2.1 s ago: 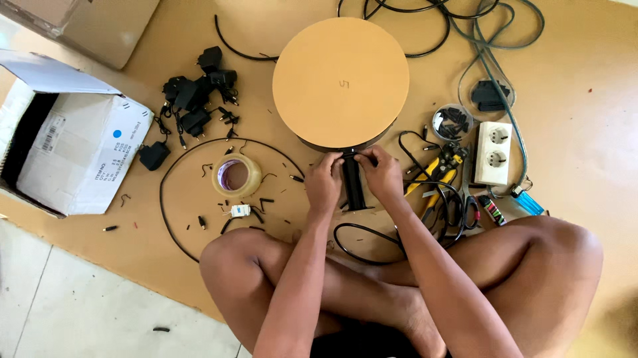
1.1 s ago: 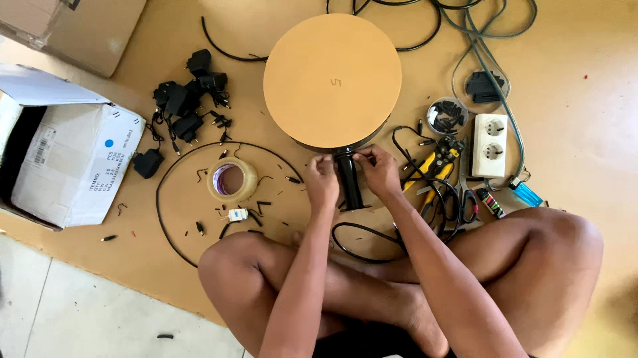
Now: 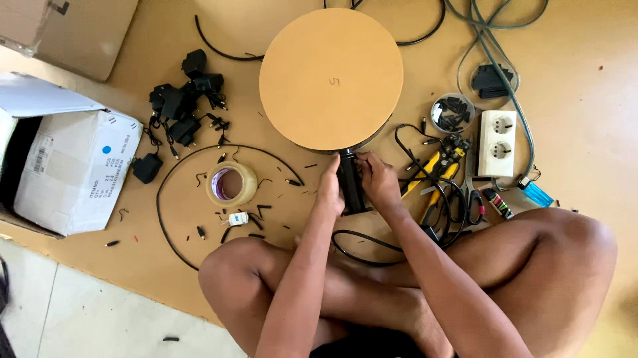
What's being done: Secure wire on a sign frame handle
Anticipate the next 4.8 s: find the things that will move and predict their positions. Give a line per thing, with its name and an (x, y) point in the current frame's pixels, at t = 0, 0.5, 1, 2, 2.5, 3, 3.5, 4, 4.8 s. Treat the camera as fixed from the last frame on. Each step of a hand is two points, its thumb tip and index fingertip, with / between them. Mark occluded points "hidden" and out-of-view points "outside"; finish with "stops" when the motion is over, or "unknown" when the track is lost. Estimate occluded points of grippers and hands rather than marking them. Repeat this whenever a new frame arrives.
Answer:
black sign cable with power adapter: (369, 237) (370, 238) (371, 236) (372, 238) (371, 242) (367, 242) (366, 246) (373, 261) (370, 275)
left hand: (337, 152)/(345, 161) (339, 156)/(346, 171) (344, 163)/(342, 153) (348, 161)/(349, 155) (337, 165)/(335, 165) (335, 161)/(338, 159) (337, 152)/(354, 152) (347, 156)/(361, 151) (353, 157)/(361, 156)
right hand: (362, 161)/(358, 160) (363, 161)/(357, 161) (361, 160)/(357, 159) (360, 160)/(356, 160) (367, 162)/(360, 158) (363, 162)/(363, 161) (362, 162)/(360, 157) (366, 185)/(366, 178) (374, 205)/(369, 198)

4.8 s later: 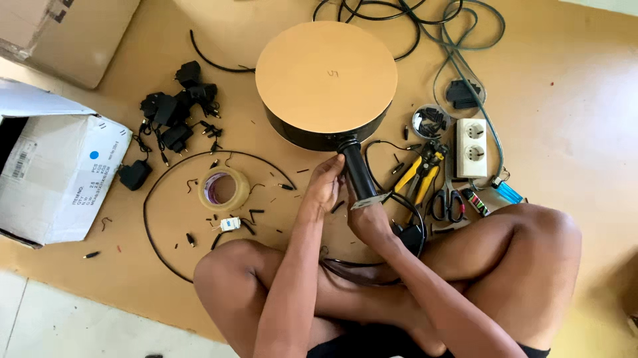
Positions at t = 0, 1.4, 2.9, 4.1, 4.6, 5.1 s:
black sign cable with power adapter: (364, 266) (382, 309) (386, 292) (393, 280) (395, 276) (397, 273)
left hand: (346, 153)/(352, 154) (345, 155)/(350, 156) (334, 177)/(330, 169) (337, 172)/(332, 159) (333, 176)/(333, 162) (329, 171)/(331, 158)
right hand: (365, 200)/(361, 193) (355, 220)/(356, 211) (363, 172)/(353, 177) (368, 161)/(364, 169) stops

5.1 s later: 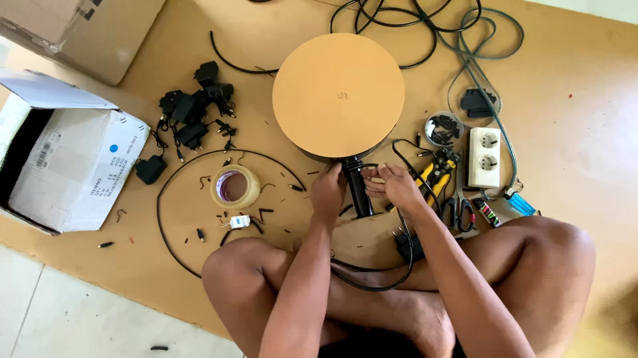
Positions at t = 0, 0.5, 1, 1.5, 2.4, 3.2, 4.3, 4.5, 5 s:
black sign cable with power adapter: (401, 280) (399, 281) (401, 277) (403, 275) (407, 266) stops
left hand: (338, 176)/(340, 163) (345, 175)/(343, 163) (349, 171)/(346, 163) (349, 171)/(347, 164) (350, 160)/(346, 173) (352, 161)/(356, 171) (350, 173)/(343, 165) (353, 170)/(347, 160) (358, 168)/(354, 160)
right hand: (381, 166)/(373, 175) (380, 165)/(372, 173) (373, 170)/(367, 160) (355, 169)/(359, 165) (363, 165)/(364, 165) stops

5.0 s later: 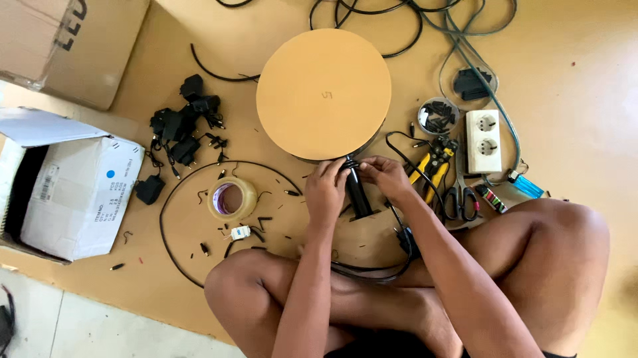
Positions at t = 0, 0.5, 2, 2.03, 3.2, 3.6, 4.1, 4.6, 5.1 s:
black sign cable with power adapter: (409, 261) (409, 262) (408, 263) (408, 260) (404, 256) (397, 254) (387, 249) (365, 237) (359, 235)
left hand: (348, 170)/(344, 162) (336, 167)/(334, 164) (349, 161)/(350, 174) (348, 161)/(349, 175) (334, 167)/(337, 170) (334, 165)/(338, 162) (335, 159)/(334, 162) (340, 163)/(347, 168) (345, 180)/(347, 178)
right hand: (360, 164)/(359, 161) (360, 166)/(360, 163) (359, 167)/(361, 165) (359, 167)/(361, 165) (352, 169)/(354, 165) (355, 165)/(358, 162) (355, 168)/(357, 164) (345, 179)/(354, 174) (346, 183)/(355, 177)

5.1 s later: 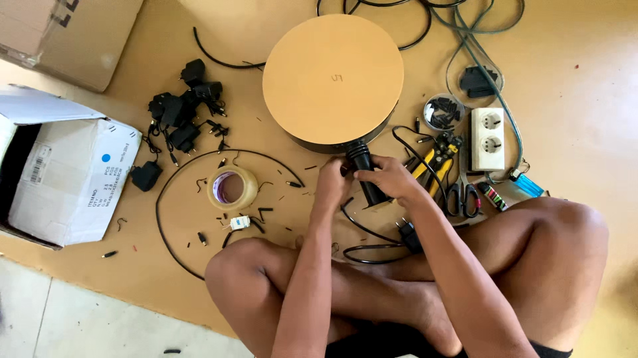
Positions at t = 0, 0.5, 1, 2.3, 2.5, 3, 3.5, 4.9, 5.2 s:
black sign cable with power adapter: (363, 229) (356, 229) (352, 228) (353, 217) (357, 218) (362, 214) (364, 214) (375, 218) (378, 221)
left hand: (351, 172)/(352, 171) (345, 178)/(343, 172) (338, 171)/(343, 172) (336, 171)/(339, 162) (346, 175)/(340, 158) (352, 150)/(361, 156) (353, 149)/(361, 157) (358, 160)/(358, 171) (361, 156)/(363, 170)
right hand: (352, 175)/(360, 171) (353, 177)/(356, 173) (356, 179)/(357, 177) (353, 165)/(352, 161) (354, 159)/(356, 159) (360, 158)/(362, 156) (361, 157)/(363, 155) (365, 158)/(367, 155) (379, 159)/(374, 154)

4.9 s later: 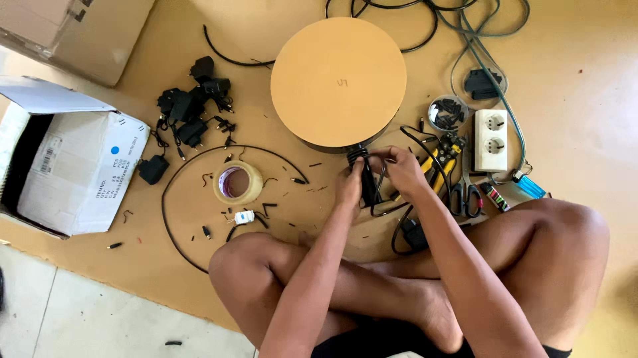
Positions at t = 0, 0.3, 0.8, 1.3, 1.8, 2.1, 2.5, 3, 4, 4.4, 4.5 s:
black sign cable with power adapter: (377, 215) (380, 217) (399, 211) (392, 213) (383, 219) (382, 220) (383, 220) (377, 223) (354, 193) (347, 208) (346, 210)
left hand: (361, 157)/(361, 168) (364, 153)/(366, 167) (354, 150)/(357, 164) (348, 148)/(350, 162) (343, 148)/(354, 157) (337, 151)/(342, 157) (344, 148)/(351, 162) (354, 174)/(355, 167) (352, 165)/(353, 152) (356, 170)/(353, 160) (354, 169)/(351, 161)
right hand: (369, 156)/(370, 152) (382, 156)/(377, 152) (381, 150)/(375, 144) (364, 153)/(365, 149) (365, 158)/(361, 152) (363, 161)/(353, 156) (346, 170)/(349, 160) (358, 173)/(360, 167) (369, 170)/(367, 166) (364, 176)/(365, 170) (363, 177)/(363, 171)

